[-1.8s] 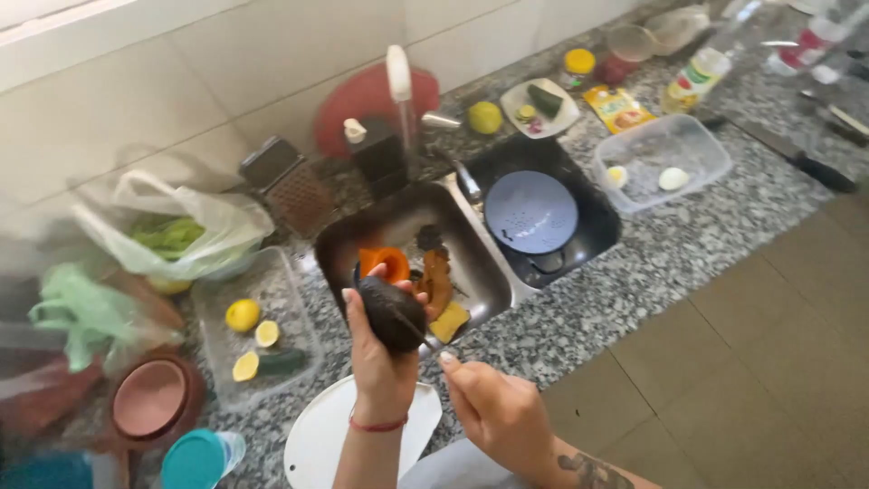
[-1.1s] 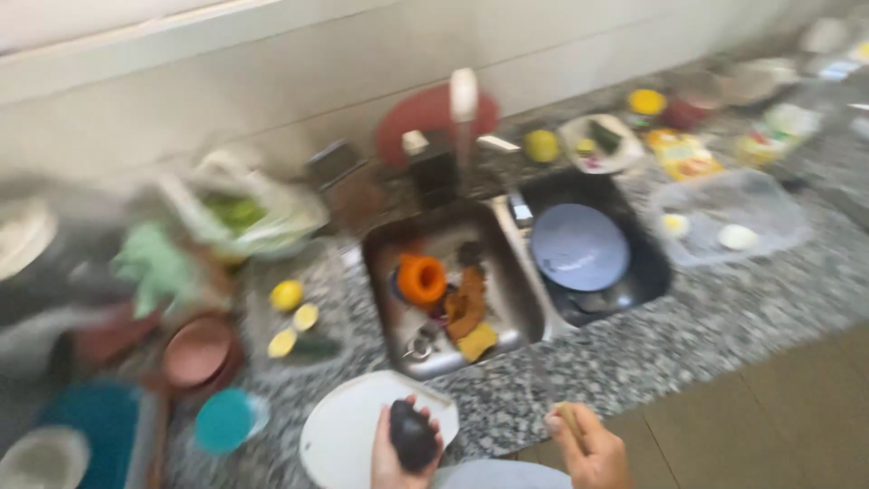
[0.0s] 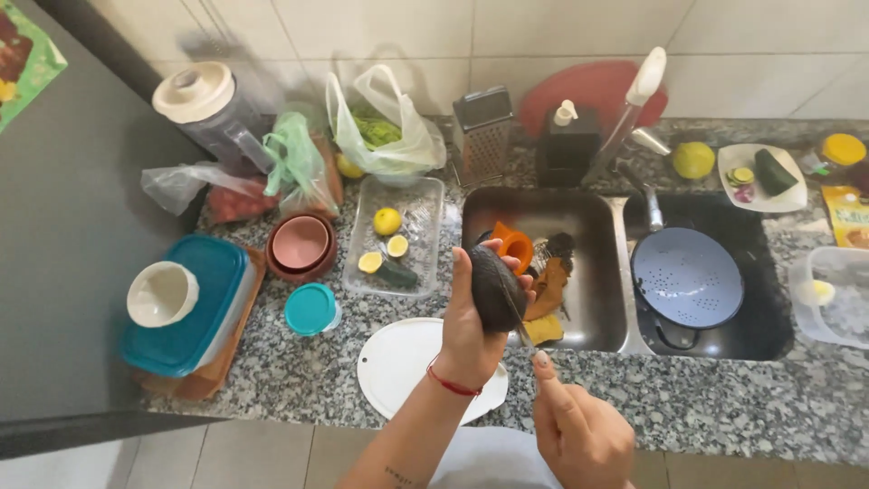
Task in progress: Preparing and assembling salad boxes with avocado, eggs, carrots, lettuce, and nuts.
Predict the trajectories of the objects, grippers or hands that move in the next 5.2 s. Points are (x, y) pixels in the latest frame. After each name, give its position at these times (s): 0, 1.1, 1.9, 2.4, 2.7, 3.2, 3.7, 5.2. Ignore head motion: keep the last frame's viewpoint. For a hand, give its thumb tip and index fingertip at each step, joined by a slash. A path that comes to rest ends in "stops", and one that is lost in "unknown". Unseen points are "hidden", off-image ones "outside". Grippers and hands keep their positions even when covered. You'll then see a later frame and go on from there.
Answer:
avocado (whole, then its pitless half and flesh): (496, 288) (498, 279) (492, 269) (515, 276) (512, 300) (518, 285) (496, 272) (518, 268)
small cream-handled knife: (524, 333) (517, 313) (515, 312) (536, 316) (529, 282) (531, 277) (521, 306) (556, 285)
left hand: (455, 252)/(498, 245) (465, 242)/(510, 241) (456, 226)/(489, 232) (476, 246)/(534, 253) (534, 351)/(547, 286) (535, 286)/(536, 266) (475, 238)/(496, 235) (511, 269)/(522, 263)
right hand: (543, 386)/(543, 360) (528, 363)/(525, 329) (531, 360)/(525, 330) (545, 358)/(544, 329) (560, 347)/(555, 319) (560, 348)/(554, 317) (539, 365)/(537, 335) (571, 310)/(561, 300)

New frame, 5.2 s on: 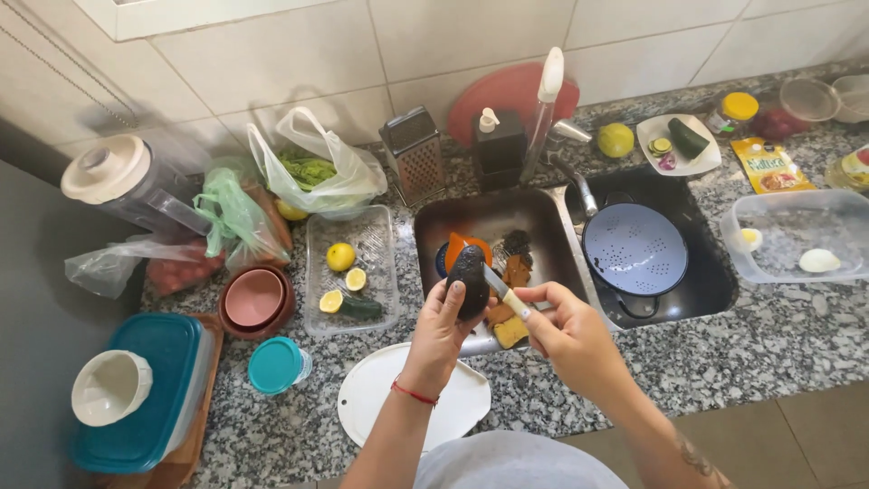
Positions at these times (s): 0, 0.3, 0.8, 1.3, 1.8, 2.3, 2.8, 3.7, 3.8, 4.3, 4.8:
avocado (whole, then its pitless half and flesh): (468, 281) (463, 277) (470, 295) (443, 309) (459, 320) (446, 340) (434, 374) (839, 385) outside outside outside
avocado half with pit: hidden hidden hidden hidden (337, 434) (283, 412) stops
small cream-handled knife: (505, 292) (500, 306) (536, 262) (453, 328) (498, 261) (484, 285) (501, 323) outside outside outside outside
left hand: (461, 285)/(473, 275) (448, 280)/(463, 270) (457, 293)/(476, 295) (446, 317)/(452, 300) (303, 432)/(334, 428) (224, 433)/(243, 424) (405, 350)/(437, 348) (820, 341)/(854, 368) (861, 330)/outside outside outside
right hand: (524, 313)/(514, 305) (521, 334)/(508, 317) (496, 306)/(480, 292) (441, 331)/(461, 333) (470, 293)/(448, 305) (454, 317)/(436, 321) (509, 353)/(529, 360) outside outside outside outside

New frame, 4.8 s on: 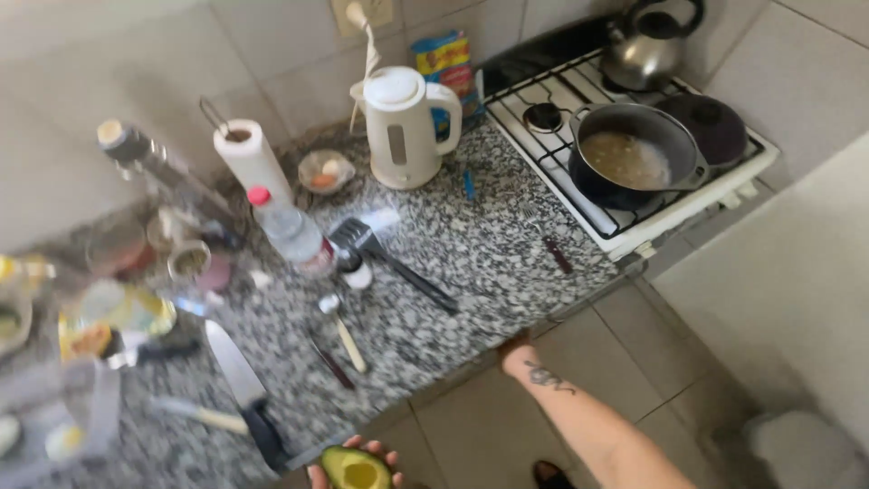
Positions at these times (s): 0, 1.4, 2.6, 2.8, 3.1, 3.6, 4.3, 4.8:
avocado (whole, then its pitless half and flesh): (357, 470) outside outside outside outside outside outside outside
left hand: (312, 465)/(356, 440) outside outside outside outside outside outside outside
right hand: (499, 349)/(494, 329) (540, 394)/(544, 406) outside outside outside outside outside outside

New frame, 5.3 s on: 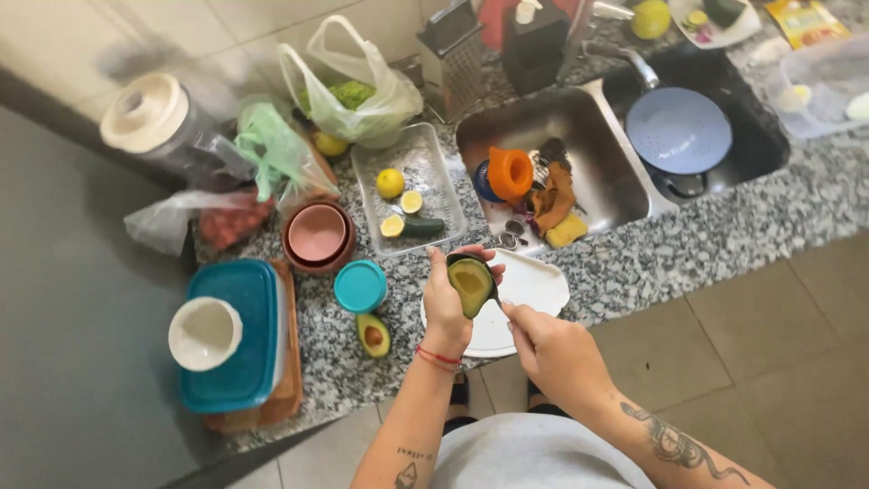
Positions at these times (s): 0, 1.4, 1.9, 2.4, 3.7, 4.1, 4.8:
avocado (whole, then its pitless half and flesh): (470, 284) (473, 305) (470, 318) (478, 327) (486, 331) (481, 321) (481, 321)
empty avocado skin: hidden (440, 308) (440, 317) (424, 317) (427, 273) stops
metal spoon: (496, 296) (497, 331) (499, 319) (501, 345) (534, 304) (611, 289) (666, 269)
left hand: (432, 248)/(482, 253) (405, 286)/(442, 283) (407, 296)/(443, 290) (392, 292)/(428, 290) (483, 343)/(499, 306) (542, 312)/(512, 277) unknown
right hand: (515, 328)/(507, 318) (501, 353)/(496, 340) (516, 358)/(503, 335) (512, 366)/(500, 342) (548, 325)/(550, 320) (647, 298)/(643, 292) outside

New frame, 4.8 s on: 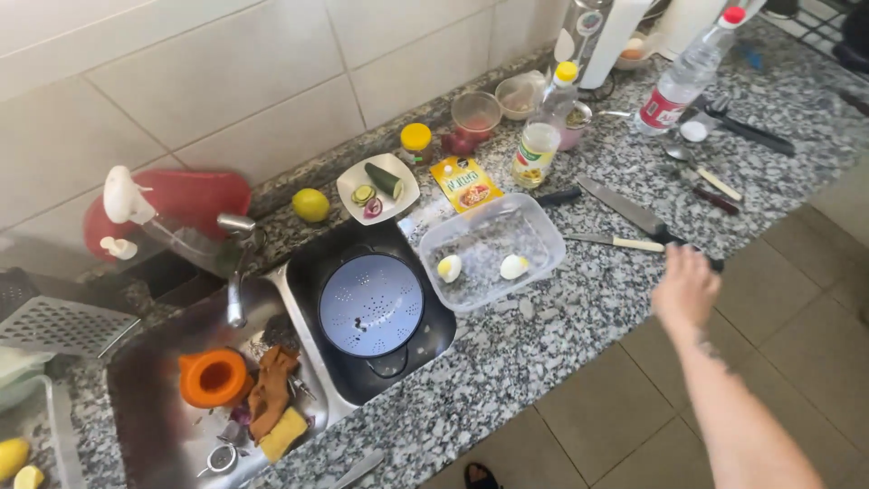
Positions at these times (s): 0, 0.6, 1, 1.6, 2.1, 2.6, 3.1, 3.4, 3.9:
large black-handled knife: (645, 221) (664, 239) (399, 383) (253, 367) (226, 334) (242, 335) (279, 399) (230, 452) outside
chrome faucet handle: (235, 223) (235, 223) (235, 223) (226, 222) (254, 216) (248, 216) (230, 231) (230, 231) hidden
right hand: (666, 286)/(673, 243) (680, 302)/(681, 292) (429, 416)/(414, 411) (270, 374)/(280, 360) (233, 325)/(248, 318) (300, 337)/(262, 337) (346, 403)/(302, 399) outside/(270, 469) outside

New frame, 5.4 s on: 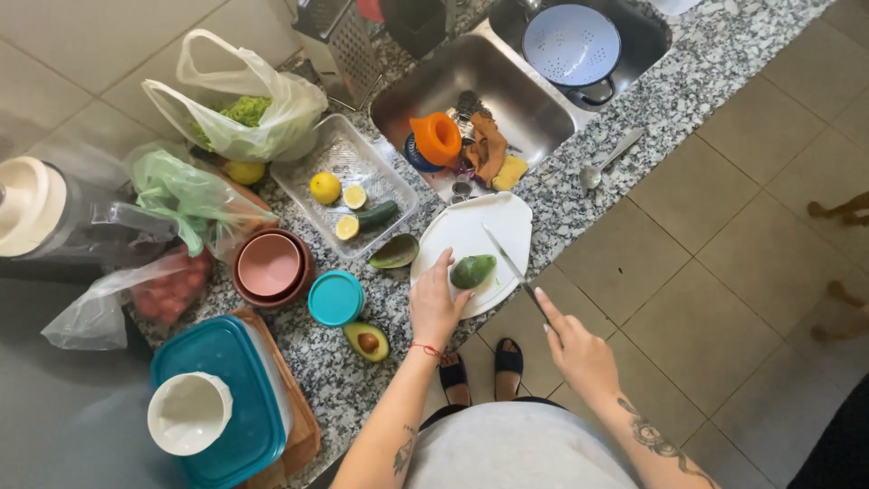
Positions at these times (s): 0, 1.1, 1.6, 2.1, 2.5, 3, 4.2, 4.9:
large black-handled knife: (517, 273) (508, 279) (502, 276) (496, 270) (492, 274) (485, 271) (478, 276) (469, 281)
right hand: (550, 328)/(538, 292) (538, 334)/(523, 297) (531, 330)/(517, 293) (527, 327)/(513, 290) (522, 329)/(509, 292) (516, 328)/(503, 290) (509, 333)/(495, 294) (501, 340)/(487, 301)

